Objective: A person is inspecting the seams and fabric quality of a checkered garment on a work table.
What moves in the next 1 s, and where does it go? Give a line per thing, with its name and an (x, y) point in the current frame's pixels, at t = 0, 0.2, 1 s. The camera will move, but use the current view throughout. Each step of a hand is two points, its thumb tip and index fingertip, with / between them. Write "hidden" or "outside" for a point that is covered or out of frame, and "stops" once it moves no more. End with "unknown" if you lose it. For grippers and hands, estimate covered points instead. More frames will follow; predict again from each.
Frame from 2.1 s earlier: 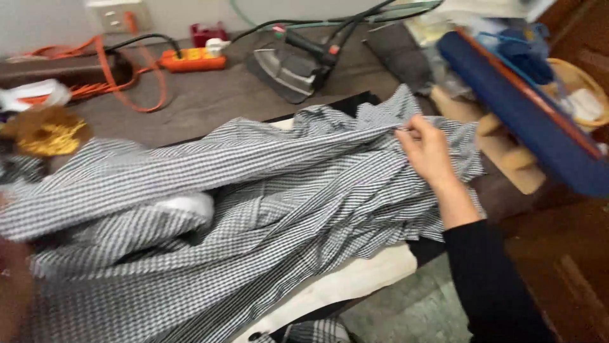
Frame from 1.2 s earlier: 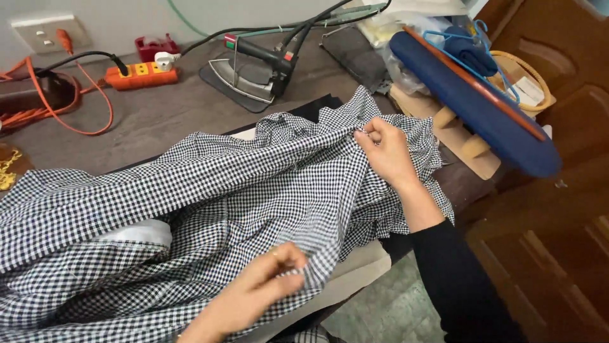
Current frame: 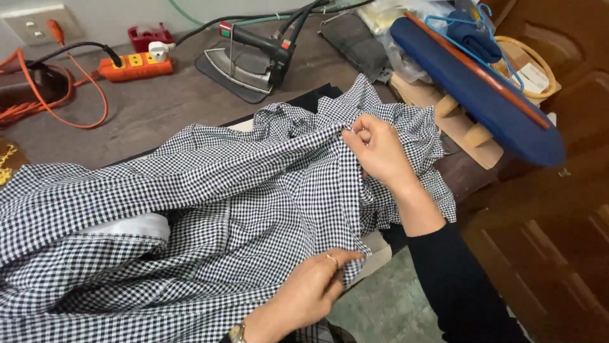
black-and-white checkered garment: (214, 214) (217, 213) (201, 225)
left hand: (341, 278)/(362, 253) (361, 279)/(346, 229) (299, 201)/(291, 181)
right hand: (344, 133)/(356, 143) (345, 132)/(356, 143) (338, 176)/(337, 170)

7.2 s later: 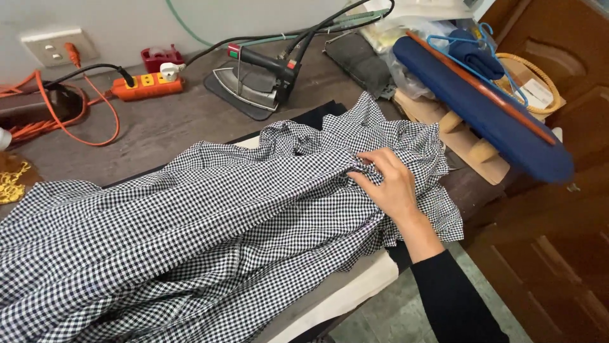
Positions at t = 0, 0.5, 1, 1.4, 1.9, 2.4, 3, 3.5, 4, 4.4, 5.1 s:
black-and-white checkered garment: (219, 224) (225, 221) (252, 204) (276, 183) (285, 165) (281, 162) (281, 159) (279, 160) (280, 158) (279, 158) (274, 165)
right hand: (351, 172)/(358, 157) (359, 174)/(364, 173) (365, 178)/(369, 179) (369, 174)/(373, 176) (375, 172)/(378, 175) (373, 165)/(368, 157) (364, 154)/(369, 151) (364, 155)/(368, 152) (359, 169)/(358, 151) (359, 159)/(359, 153) (356, 156)/(356, 149)

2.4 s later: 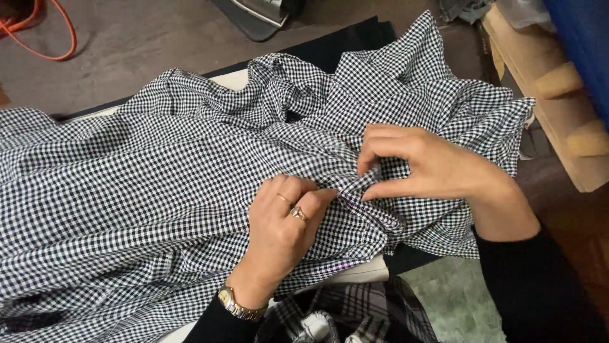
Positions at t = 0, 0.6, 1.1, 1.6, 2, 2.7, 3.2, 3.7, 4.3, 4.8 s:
black-and-white checkered garment: (205, 181) (204, 177) (200, 177) (197, 179) (198, 177) (195, 184) (186, 195) (191, 197) (190, 202) (189, 215)
left hand: (332, 187)/(323, 196) (328, 188)/(324, 203) (323, 191)/(329, 198) (324, 191)/(328, 196) (329, 194)/(331, 198) (321, 184)/(316, 167) (285, 167)/(296, 165) (295, 183)/(301, 180) (323, 214)/(324, 207) (370, 263)/(350, 213)
right hand: (365, 199)/(363, 180) (359, 172)/(366, 174) (359, 173)/(363, 176) (339, 202)/(342, 177) (342, 185)/(344, 177) (341, 177)/(342, 167) (354, 167)/(357, 155) (362, 166)/(366, 156) (370, 156)/(378, 145) (368, 165)/(375, 153)

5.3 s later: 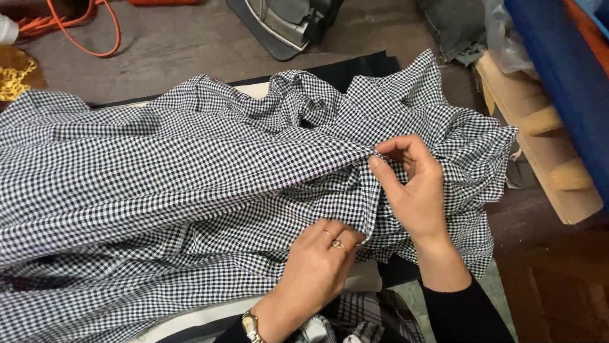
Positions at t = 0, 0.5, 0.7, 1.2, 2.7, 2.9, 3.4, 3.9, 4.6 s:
black-and-white checkered garment: (214, 191) (213, 194) (215, 193) (214, 194) (200, 187) (199, 190) (177, 197) (227, 212) (193, 214)
left hand: (358, 241)/(360, 237) (371, 259)/(358, 225) (362, 249)/(363, 228) (359, 254)/(364, 232) (263, 173)/(279, 157) (272, 183)/(287, 166) (255, 166)/(253, 176) (229, 190)/(235, 170) (303, 249)/(311, 224)
right hand: (373, 159)/(380, 150) (371, 157)/(378, 149) (371, 157)/(377, 149) (371, 158)/(378, 149) (364, 149)/(360, 139) (367, 143)/(359, 133) (359, 134)/(353, 128) (353, 133)/(349, 131) (361, 139)/(352, 134)

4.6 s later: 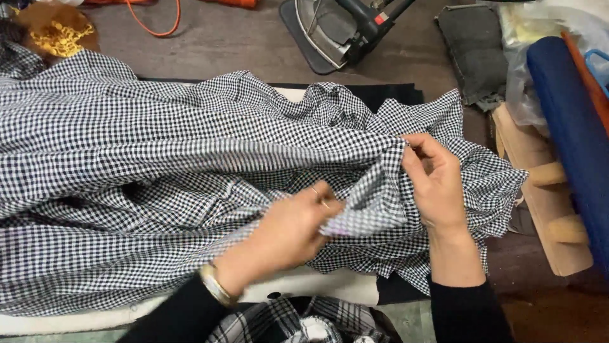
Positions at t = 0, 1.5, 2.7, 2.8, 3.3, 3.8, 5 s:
black-and-white checkered garment: (238, 186) (240, 186) (268, 190) (268, 185) (224, 205) (181, 214) (118, 205)
left hand: (331, 239)/(342, 217) (339, 264)/(360, 225) (285, 159)/(283, 148) (305, 198)/(286, 169) (162, 159)/(163, 157) (148, 151)/(140, 120) outside
right hand: (404, 148)/(395, 142) (399, 168)/(397, 157) (404, 147)/(396, 142) (408, 142)/(399, 138) (405, 135)/(400, 130) (405, 114)/(400, 119) (471, 168)/(472, 171)

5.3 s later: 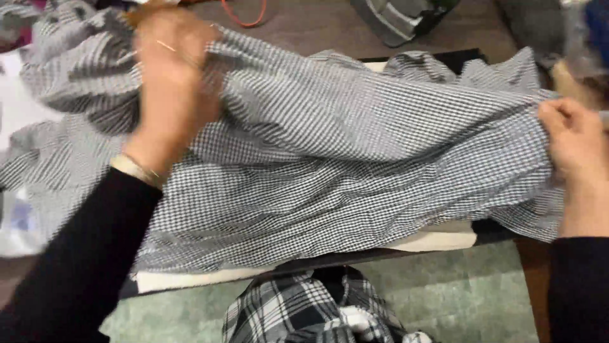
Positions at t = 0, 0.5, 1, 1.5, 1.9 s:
black-and-white checkered garment: (281, 162) (280, 165) (300, 149) (309, 144) (313, 152)
left hand: (203, 59)/(205, 58) (261, 198)/(245, 171) (302, 108)/(278, 101) (305, 78)/(290, 29) (287, 17)/(281, 20)
right hand: (542, 108)/(539, 111) (538, 94)/(543, 88) (526, 113)/(525, 113) (528, 110)/(521, 115) (525, 116)/(522, 124)

